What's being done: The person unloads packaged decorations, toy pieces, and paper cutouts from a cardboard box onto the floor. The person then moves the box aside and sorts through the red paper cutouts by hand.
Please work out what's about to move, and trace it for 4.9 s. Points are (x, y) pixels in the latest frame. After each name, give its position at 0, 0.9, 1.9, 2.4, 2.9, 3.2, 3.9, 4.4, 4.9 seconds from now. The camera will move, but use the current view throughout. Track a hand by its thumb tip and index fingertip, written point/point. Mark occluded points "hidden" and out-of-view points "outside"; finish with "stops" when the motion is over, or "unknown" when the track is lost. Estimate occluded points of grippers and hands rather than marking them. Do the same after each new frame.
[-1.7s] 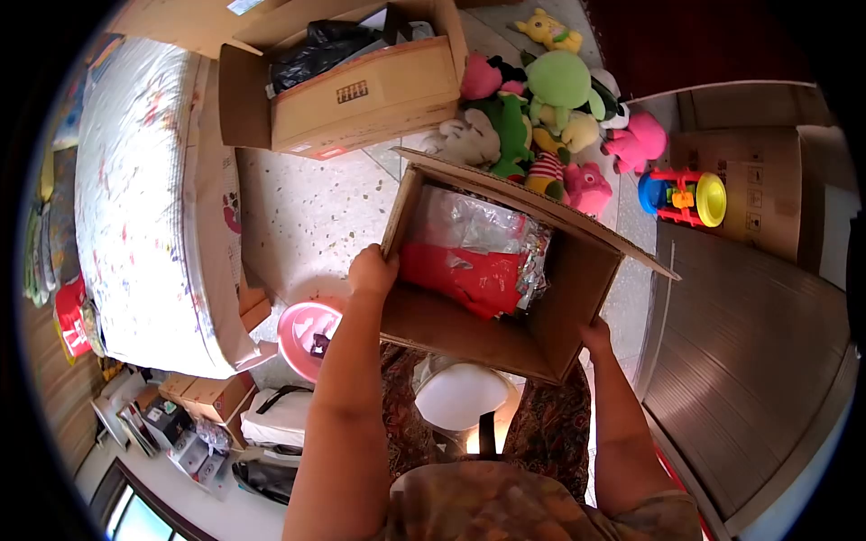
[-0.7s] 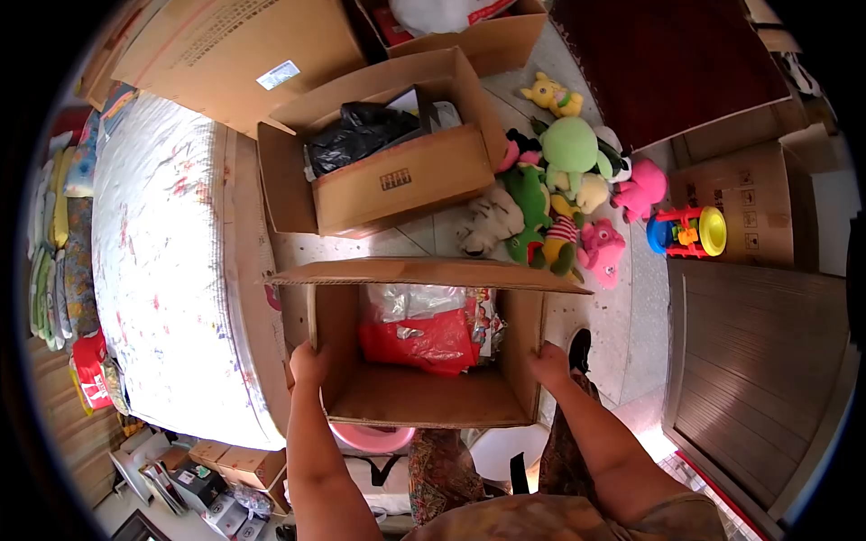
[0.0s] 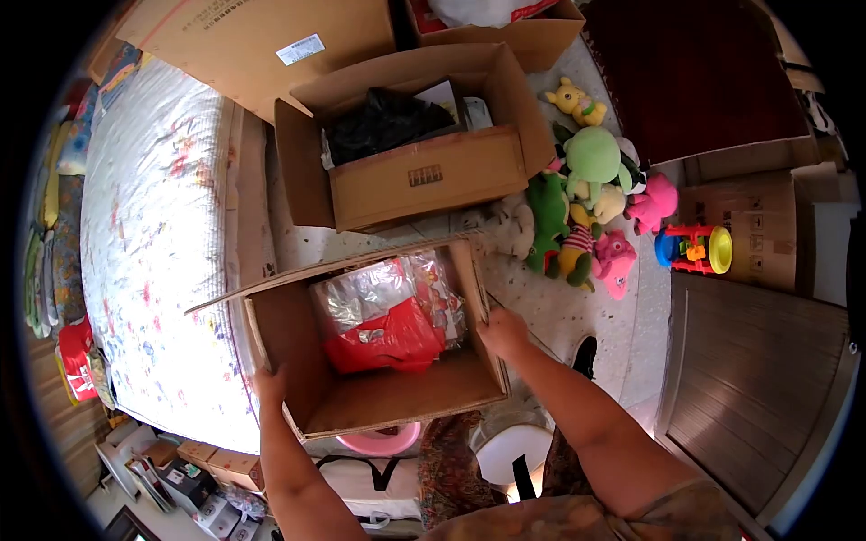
open cardboard box: (372, 338) (362, 311) (362, 311) (362, 311) (359, 317) (377, 320) (415, 317) (402, 321) (398, 336)
left hand: (285, 366)/(273, 371) (491, 387)/(503, 378) (554, 405)/(562, 393) (490, 403)/(489, 400) (478, 389)/(468, 386) (486, 407)/(480, 404) (491, 421)/(490, 414) (489, 419)/(487, 409) (493, 419)/(488, 416)
right hand: (478, 323)/(491, 326) (535, 395)/(534, 385) (515, 376)/(515, 370) (522, 336)/(522, 319) (472, 347)/(458, 317) (488, 362)/(479, 336) (504, 379)/(498, 362) (500, 377)/(494, 357) (456, 375)/(459, 361)

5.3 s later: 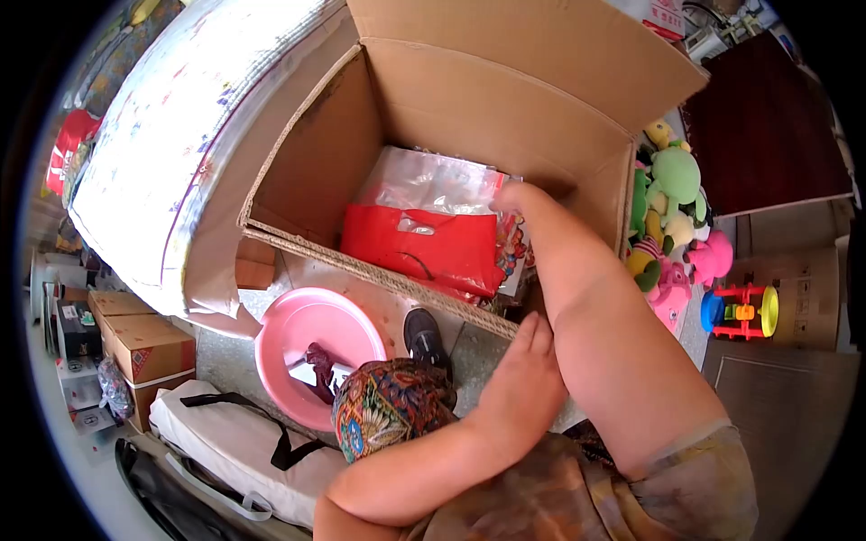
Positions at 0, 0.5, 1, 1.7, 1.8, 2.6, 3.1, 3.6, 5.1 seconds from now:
open cardboard box: (447, 176) (441, 182) (440, 186) (394, 177) (395, 177) (458, 184) (458, 182) (459, 189) (433, 199)
bundle of red and clear decoration packets: (426, 220) (425, 222) (421, 210) (586, 200) (638, 213) (741, 303) (709, 241) (657, 229) (663, 249)
left hand: (553, 379)/(563, 341) (556, 383)/(563, 345) (557, 379)/(564, 347) (566, 384)/(576, 339) (565, 380)/(573, 336) (572, 372)/(582, 337) (578, 379)/(577, 333) (584, 379)/(579, 334) (571, 387)/(580, 344)
right hand: (488, 206)/(500, 204) (465, 191)/(480, 188) (441, 205)/(448, 194) (668, 175)/(638, 141) (730, 201)/(705, 171) (781, 334)/(768, 326) (722, 233)/(724, 231) (626, 265)/(637, 245) (500, 222)/(513, 212)

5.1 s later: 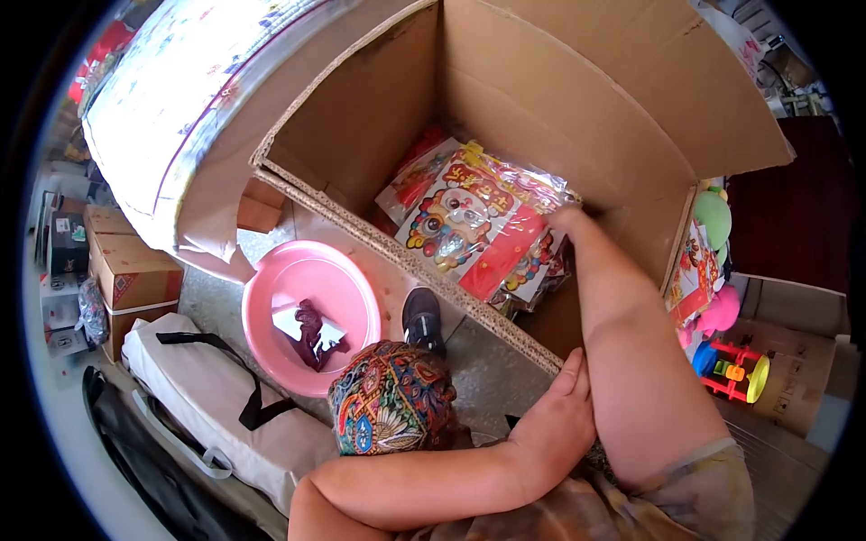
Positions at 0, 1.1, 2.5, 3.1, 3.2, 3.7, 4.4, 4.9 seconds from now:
open cardboard box: (480, 183) (487, 177) (576, 240) (624, 207) (618, 210) (586, 207) (506, 187) (475, 163)
stack of packaged cartoon dragon decorations: (476, 223) (442, 199) (823, 294) (761, 280) (736, 267) (680, 248) (701, 261) (701, 261)
stack of yellow-edged cartoon decoration packets: hidden (511, 238) (511, 238) (511, 238) (511, 238) (511, 238) (511, 238) (486, 229)
left hand: (583, 424)/(601, 381) (586, 424)/(612, 380) (584, 423)/(611, 375) (612, 407)/(604, 371) (623, 405)/(604, 376) (629, 396)/(620, 351) (593, 409)/(594, 370) (575, 422)/(585, 374)
right hand: (534, 220)/(548, 214) (471, 175)/(484, 176) unknown

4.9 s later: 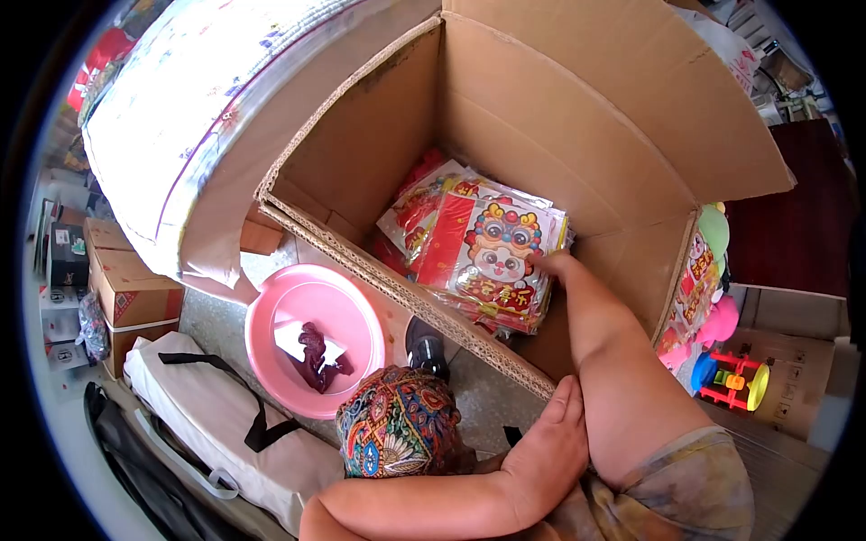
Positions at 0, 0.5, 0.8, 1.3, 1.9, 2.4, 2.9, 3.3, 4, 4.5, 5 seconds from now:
open cardboard box: (480, 196) (481, 201) (484, 195) (510, 210) (515, 253) (609, 259) (635, 231) (597, 234) (512, 227) (468, 200) (477, 210)
stack of yellow-edged cartoon decoration packets: (487, 250) (485, 244) (478, 238) (501, 202) (802, 347) (828, 361) (747, 296) (678, 274) (697, 281) stops
stack of red and blue decoration packets: hidden hidden hidden hidden hidden (454, 212) (454, 212) (454, 212) (454, 212) (453, 213) (492, 243)
left hand: (579, 447)/(588, 401) (576, 444)/(586, 403) (577, 445)/(586, 405) (578, 448)/(603, 401) (579, 445)/(595, 410) (584, 443)/(611, 404) (600, 434)/(619, 401) (597, 434)/(609, 390) (581, 456)/(602, 401) (548, 429)/(561, 377) (555, 429)/(572, 381)
right hand: (531, 258)/(548, 255) (527, 233)/(524, 240) (512, 229)/(509, 224) (523, 200)/(526, 181) unknown

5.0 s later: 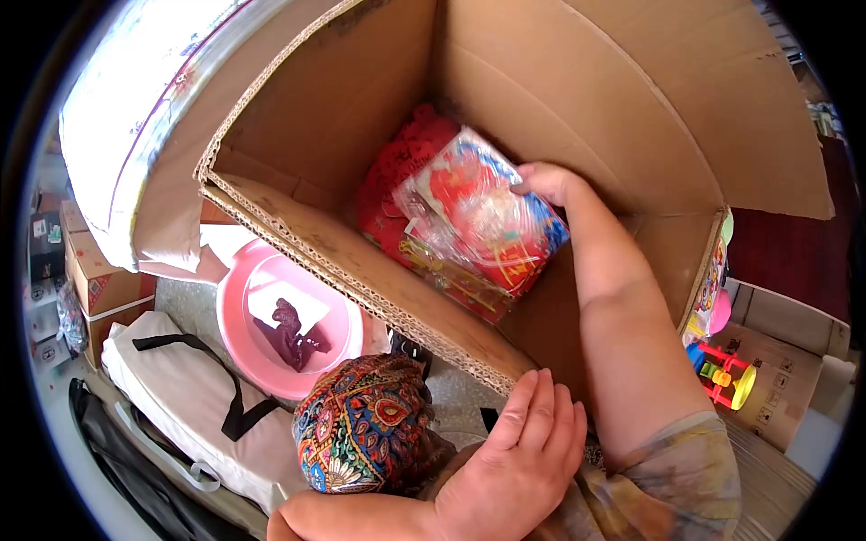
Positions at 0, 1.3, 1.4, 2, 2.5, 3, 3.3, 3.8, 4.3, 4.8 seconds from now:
open cardboard box: (474, 189) (489, 179) (487, 180) (482, 196) (481, 201) (479, 200) (473, 194) (473, 192) (478, 187) (480, 184)
stack of red and blue decoration packets: (484, 214) (480, 227) (476, 227) (462, 235) (478, 235) (463, 237) (462, 236) (465, 228) (458, 231) (454, 233)
left hand: (551, 466)/(575, 413) (561, 464)/(586, 412) (562, 463)/(586, 411) (570, 476)/(598, 448) (572, 477)/(603, 453) (568, 476)/(594, 448) (563, 476)/(586, 448) (562, 478)/(577, 447) (574, 477)/(580, 443) (567, 475)/(579, 443)
right hand: (510, 194)/(503, 188) (508, 216)/(509, 211) (500, 221)/(503, 214) (491, 234)/(500, 208) (510, 230)/(511, 215) (487, 238)/(504, 209) (493, 223)/(507, 195) (493, 230)/(516, 201) (486, 239)/(509, 215) (480, 252)/(489, 237)

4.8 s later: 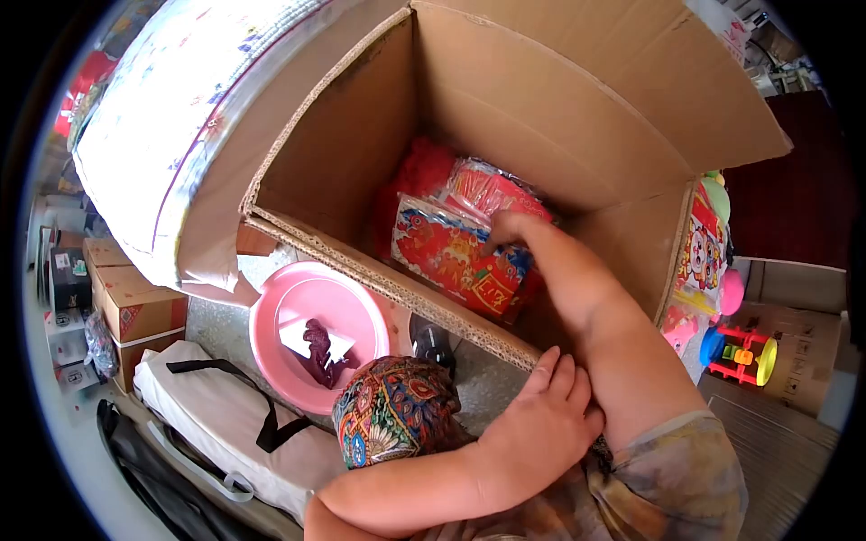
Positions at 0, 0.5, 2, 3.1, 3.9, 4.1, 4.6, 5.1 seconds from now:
open cardboard box: (467, 189) (519, 197) (639, 211) (550, 235) (466, 222) (462, 226) (470, 223) (469, 214)
stack of red and blue decoration packets: (463, 246) (547, 146) (711, 255) (710, 268) hidden hidden hidden hidden
left hand: (575, 431)/(583, 401) (579, 422)/(586, 394) (645, 384)/(632, 363) (609, 421)/(619, 384) (566, 423)/(576, 381) (564, 416)/(575, 374) stops
right hand: (486, 259)/(493, 246) (606, 158)/(587, 140) (732, 273)/(726, 265) (761, 239)/(755, 247) (532, 234)/(541, 223) (522, 235)/(538, 211) (515, 223)/(536, 202) (516, 208)/(532, 197)

